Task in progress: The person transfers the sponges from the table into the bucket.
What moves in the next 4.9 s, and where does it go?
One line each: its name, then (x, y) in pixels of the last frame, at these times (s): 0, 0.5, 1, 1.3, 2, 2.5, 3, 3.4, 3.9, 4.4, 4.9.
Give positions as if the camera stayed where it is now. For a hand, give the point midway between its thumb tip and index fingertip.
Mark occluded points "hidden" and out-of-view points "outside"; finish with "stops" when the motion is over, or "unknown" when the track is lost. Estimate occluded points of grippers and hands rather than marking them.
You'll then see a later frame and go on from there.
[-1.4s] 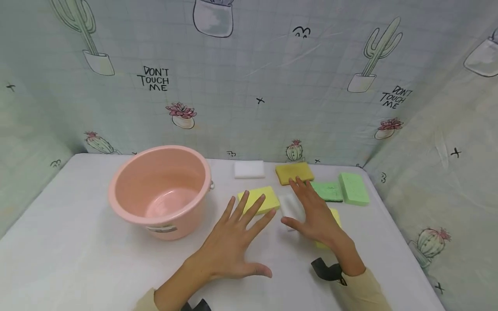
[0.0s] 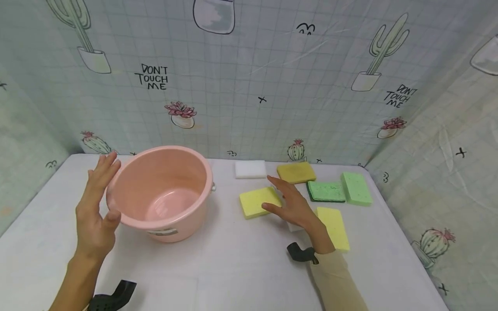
light yellow sponge: (260, 202) (260, 202) (260, 203) (260, 202) (260, 203) (258, 197) (259, 188) (260, 177) (241, 166) (213, 166) (188, 167)
left hand: (116, 185) (117, 178) (121, 182) (121, 181) (128, 182) stops
right hand: (264, 192) (261, 201) (266, 202) (265, 203) (265, 203) (264, 199) (268, 193) (270, 183) (253, 174) (225, 170) (200, 168)

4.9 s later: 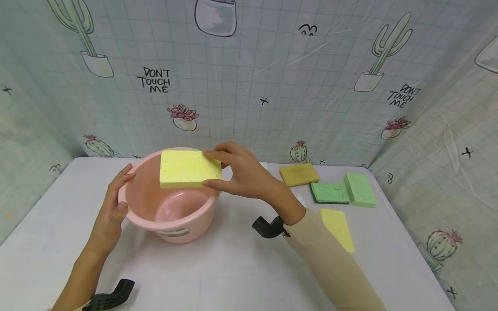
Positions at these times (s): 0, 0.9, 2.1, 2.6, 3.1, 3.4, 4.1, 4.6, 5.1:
light yellow sponge: (191, 169) (170, 184) (175, 202) (179, 211) stops
right hand: (202, 170) (178, 183) (172, 187) (189, 171) (223, 164) (243, 164) (259, 174) (258, 175) (256, 178)

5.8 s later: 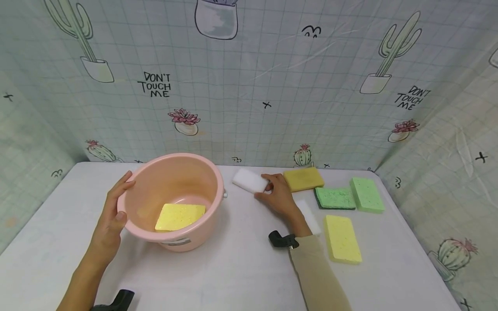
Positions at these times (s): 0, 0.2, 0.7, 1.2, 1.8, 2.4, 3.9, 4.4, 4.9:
white sponge: (250, 181) (251, 181) (252, 183) (253, 180) (250, 171) (231, 163) (161, 201) (161, 202) (175, 219)
right hand: (257, 185) (258, 187) (259, 187) (260, 184) (259, 176) (243, 169) (173, 200) (166, 196) (176, 191)

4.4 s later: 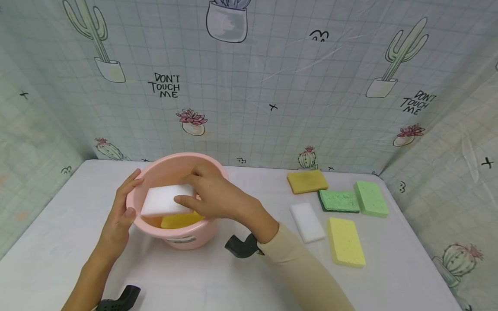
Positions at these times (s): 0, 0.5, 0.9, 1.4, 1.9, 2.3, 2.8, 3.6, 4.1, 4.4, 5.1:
white sponge: (169, 200) (182, 217) stops
right hand: (174, 194) (184, 189) (190, 187) (223, 187) (258, 198) (281, 209) (304, 219) (311, 226) (308, 228) (308, 228) (313, 223)

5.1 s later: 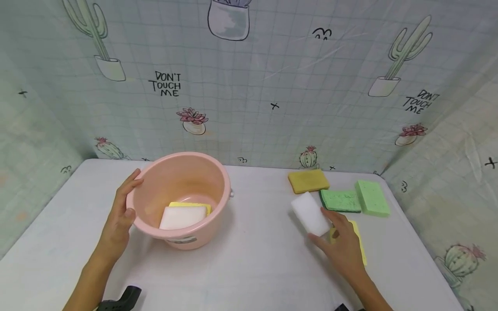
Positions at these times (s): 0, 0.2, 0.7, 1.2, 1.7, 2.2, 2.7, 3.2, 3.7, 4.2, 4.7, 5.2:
white sponge: (310, 215) (309, 214) (304, 203) (286, 194) (258, 190) (226, 183) (195, 185) (178, 192) (174, 197) (169, 200) (167, 201) (188, 212)
right hand: (315, 223) (314, 222) (311, 212) (293, 206) (267, 201) (238, 195) (207, 196) (189, 199) (182, 201) (175, 204) (169, 200) (177, 192)

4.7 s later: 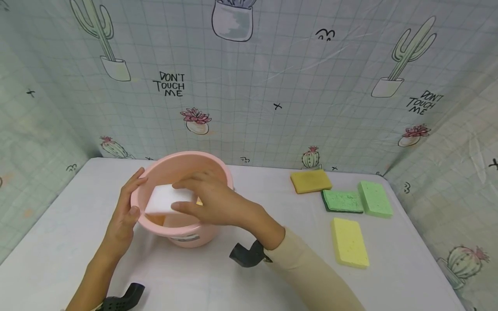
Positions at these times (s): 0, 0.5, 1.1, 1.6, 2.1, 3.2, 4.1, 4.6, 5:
white sponge: (170, 200) (191, 210) stops
mustard yellow sponge: (311, 181) (311, 181) (311, 181) (311, 181) (311, 181) (311, 181) (312, 180) (305, 181) (293, 182)
green sponge with dark scouring pad: (342, 200) (342, 200) (342, 200) (342, 200) (342, 200) (342, 200) (355, 200) (350, 197) (345, 197)
right hand: (173, 199) (180, 190) (195, 188) (234, 175) (278, 173) (317, 175) (320, 181) (313, 185) (304, 188)

